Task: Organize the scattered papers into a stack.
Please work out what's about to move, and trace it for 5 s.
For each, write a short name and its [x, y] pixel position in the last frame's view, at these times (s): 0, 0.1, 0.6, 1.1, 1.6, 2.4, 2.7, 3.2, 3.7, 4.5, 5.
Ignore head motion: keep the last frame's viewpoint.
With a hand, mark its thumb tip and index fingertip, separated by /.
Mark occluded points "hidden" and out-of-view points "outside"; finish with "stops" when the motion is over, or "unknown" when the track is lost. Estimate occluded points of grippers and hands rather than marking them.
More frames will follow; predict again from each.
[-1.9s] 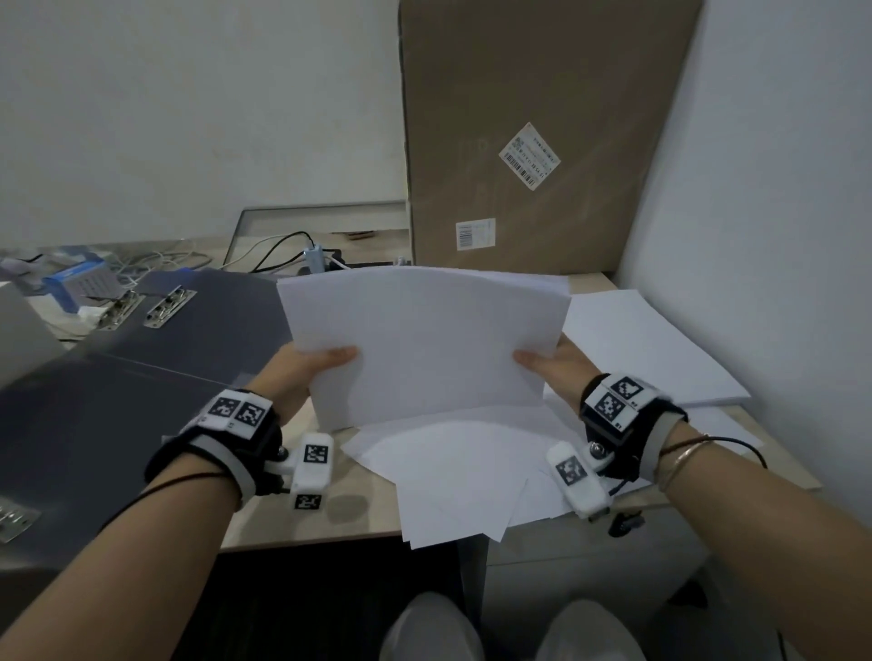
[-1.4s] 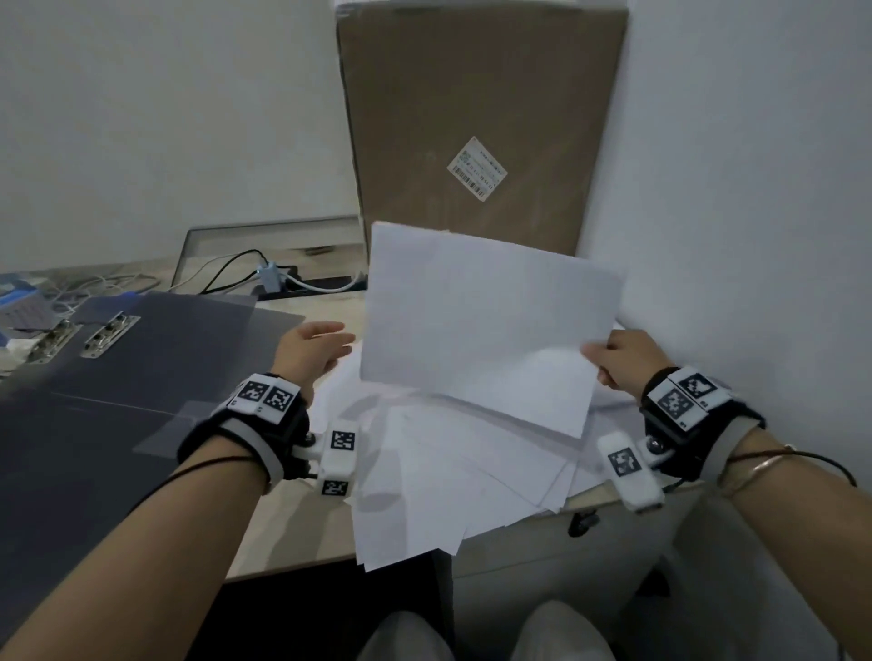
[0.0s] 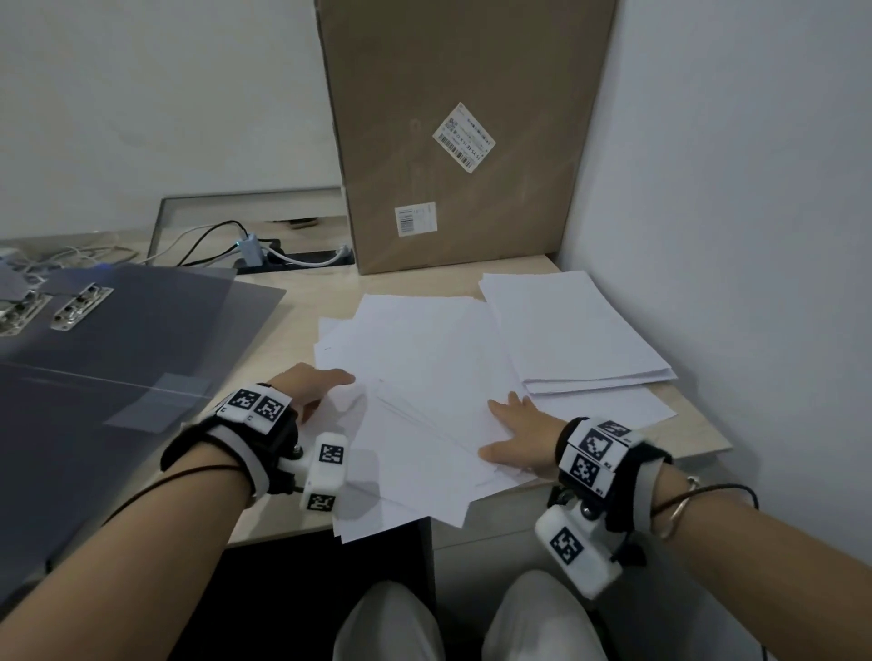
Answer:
bunch of loose white sheets: [425, 393] [417, 391] [405, 396] [398, 378] [389, 383] [377, 341] [303, 320] [321, 259] [415, 298] [415, 239] [406, 268]
left hand: [358, 376]/[327, 402] [354, 377]/[329, 403] [340, 413]/[337, 403] [335, 414]/[338, 400] [347, 379]/[366, 401] [314, 399]/[316, 379] [264, 401]/[262, 379] [282, 355]/[269, 327] [339, 371]/[349, 344] [360, 274]/[350, 251] [341, 295]/[343, 283]
right hand: [480, 451]/[493, 399] [472, 452]/[487, 398] [452, 459]/[468, 411] [487, 372]/[465, 355] [414, 467]/[415, 426] [527, 376]/[529, 365] [511, 344]/[518, 366] [455, 265]/[435, 302] [480, 338]/[480, 323] [462, 295]/[478, 292] [467, 332]/[472, 330]

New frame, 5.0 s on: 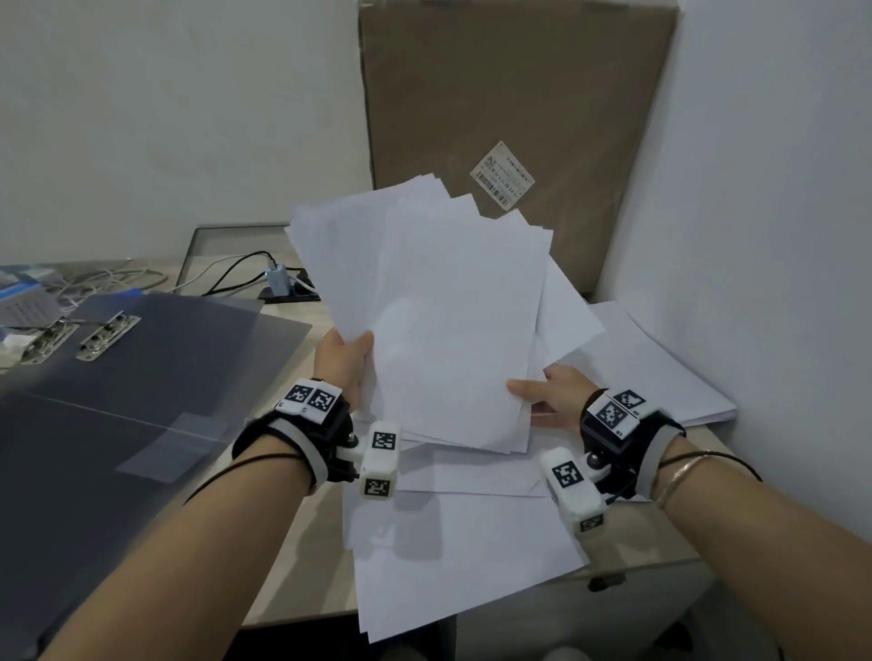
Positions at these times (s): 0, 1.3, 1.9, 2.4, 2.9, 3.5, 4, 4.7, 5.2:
bunch of loose white sheets: [443, 316] [388, 379] [414, 420] [416, 449] [407, 341] [415, 344] [401, 352] [430, 325] [619, 350]
left hand: [371, 339]/[373, 326] [334, 425]/[343, 403] [346, 469]/[356, 465] [359, 452]/[371, 460] [339, 395]/[347, 362] [367, 313]/[334, 271] [359, 369]/[354, 344] [398, 376]/[388, 369] [469, 409]/[471, 398]
right hand: [505, 386]/[509, 383] [532, 398]/[535, 406] [627, 293]/[605, 300] [511, 488]/[470, 473] [499, 336]/[502, 317] [471, 334]/[478, 309] [459, 376]/[461, 352] [508, 414]/[507, 403] [707, 404]/[702, 392]

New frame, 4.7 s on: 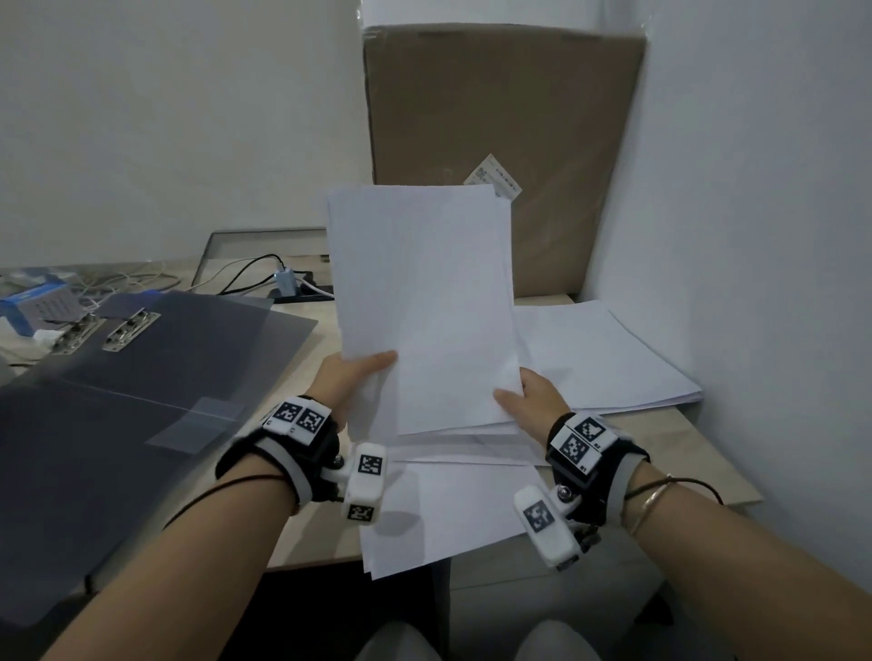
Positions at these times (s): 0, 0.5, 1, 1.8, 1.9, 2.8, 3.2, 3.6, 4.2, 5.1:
bunch of loose white sheets: [426, 313] [597, 339] [572, 361] hidden hidden hidden hidden hidden hidden hidden
bunch of loose white sheets: [443, 504] [443, 504] [460, 441] [460, 449] [461, 447] [304, 356] [355, 408] [383, 424] [338, 425] [353, 343]
left hand: [398, 357]/[389, 353] [462, 390]/[464, 380] [377, 407]/[359, 395] [419, 435]/[419, 436] [413, 431]/[406, 423] [262, 395]/[249, 395] [317, 399]/[321, 384] [295, 401]/[311, 417] [313, 427]/[315, 409] [364, 384]/[358, 362]
right hand: [496, 392]/[496, 383] [674, 385]/[671, 375] [617, 383]/[628, 357] [489, 469]/[490, 420] [496, 454]/[490, 414] [515, 393]/[524, 402] [507, 368]/[517, 370] [524, 402]/[532, 406] [448, 425]/[462, 444] [435, 375]/[452, 356]

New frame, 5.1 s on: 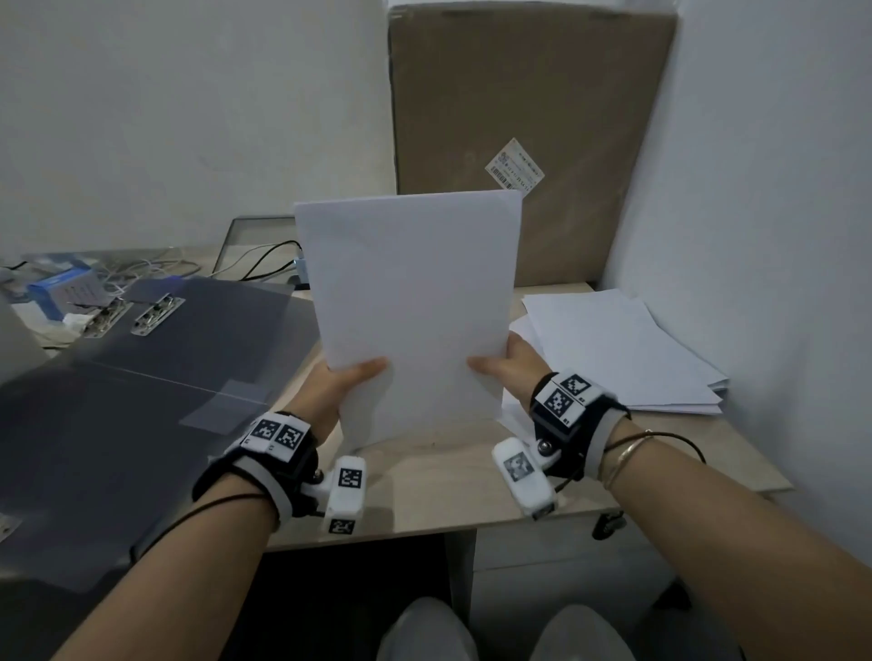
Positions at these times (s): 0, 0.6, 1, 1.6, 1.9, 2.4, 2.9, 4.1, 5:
thick stack of white paper: [616, 349] [616, 349] [616, 349] [677, 303] [673, 301] [683, 294] [608, 327] [617, 381] [488, 366]
bunch of loose white sheets: [413, 313] [492, 305] [639, 345] hidden hidden hidden hidden hidden hidden
single white paper sheet: [518, 395] [518, 395] [518, 395] [518, 395] [518, 395] [518, 395] [518, 395] [518, 395] [678, 424]
left hand: [393, 365]/[385, 344] [456, 349]/[454, 341] [533, 367]/[517, 361] [594, 356]/[561, 360] [583, 350]/[547, 359] [592, 361]/[568, 367] [513, 360]/[512, 359] [498, 389]/[503, 376] [426, 393]/[419, 364]
right hand: [462, 358]/[477, 340] [569, 363]/[564, 351] [708, 388]/[710, 377] [673, 387]/[681, 361] [666, 385]/[673, 362] [675, 390]/[674, 364] [643, 394]/[654, 380] [629, 423]/[636, 408] [644, 444]/[641, 438]

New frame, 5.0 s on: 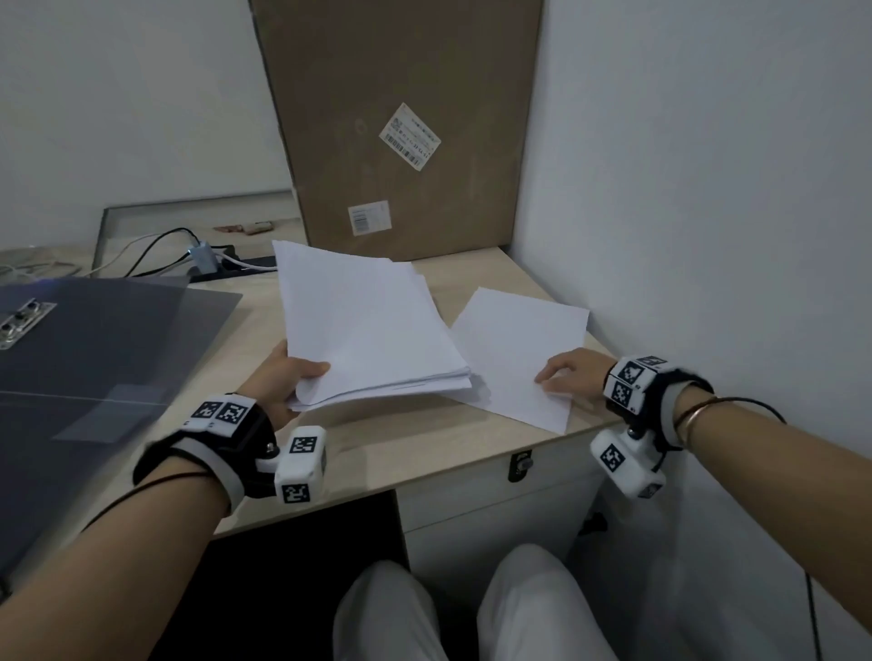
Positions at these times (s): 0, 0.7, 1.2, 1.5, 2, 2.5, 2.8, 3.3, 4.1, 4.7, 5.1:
thick stack of white paper: [364, 328] [293, 335] [366, 377] [395, 380] [395, 369] [402, 315] [386, 241] [383, 261] [384, 243] [385, 260] [384, 260]
single white paper sheet: [515, 354] [495, 362] [452, 264] [421, 358] hidden hidden hidden hidden hidden hidden hidden
left hand: [332, 369]/[326, 341] [278, 380]/[266, 358] [320, 413]/[327, 388] [322, 362]/[358, 393] [343, 409]/[348, 390] [337, 371]/[341, 327] [326, 263]/[309, 238] [338, 241]/[297, 206] [335, 238]/[314, 226] [338, 249]/[331, 240] [337, 250]/[331, 242]
right hand: [541, 387]/[540, 383] [547, 415]/[524, 411] [527, 319]/[493, 304] [483, 398]/[449, 401] [452, 409]/[447, 389] [463, 315]/[454, 302] [449, 269]/[443, 255] [416, 273]/[441, 238] [425, 264]/[439, 243] [422, 272]/[447, 243] [437, 225]/[488, 171]

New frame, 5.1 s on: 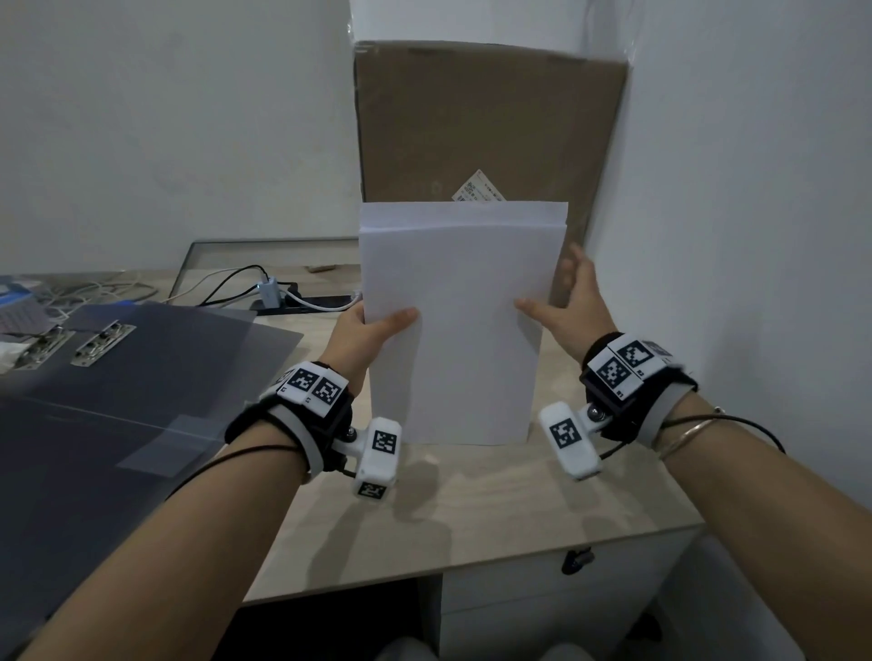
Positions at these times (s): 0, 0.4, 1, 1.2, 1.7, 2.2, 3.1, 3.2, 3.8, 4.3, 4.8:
thick stack of white paper: [458, 324] [450, 328] [449, 335] [452, 333] [453, 335] [462, 324] [486, 333] [501, 345] [536, 403] [559, 423] [501, 426]
left hand: [415, 312]/[408, 302] [415, 314]/[408, 303] [421, 314]/[411, 300] [411, 313]/[406, 302] [422, 310]/[408, 291] [427, 356]/[423, 342] [439, 372]/[444, 372] [450, 396]/[459, 387] [471, 452]/[492, 430] [506, 464]/[513, 459] [428, 471]/[444, 451]
right hand: [517, 297]/[571, 247] [459, 242]/[461, 177] [458, 255]/[477, 174] [527, 289]/[607, 224] [486, 347]/[499, 326] [488, 380]/[501, 356] [548, 400]/[544, 386] [559, 408]/[557, 402] [593, 432]/[596, 441] [641, 474]/[624, 457] [585, 480]/[563, 451]

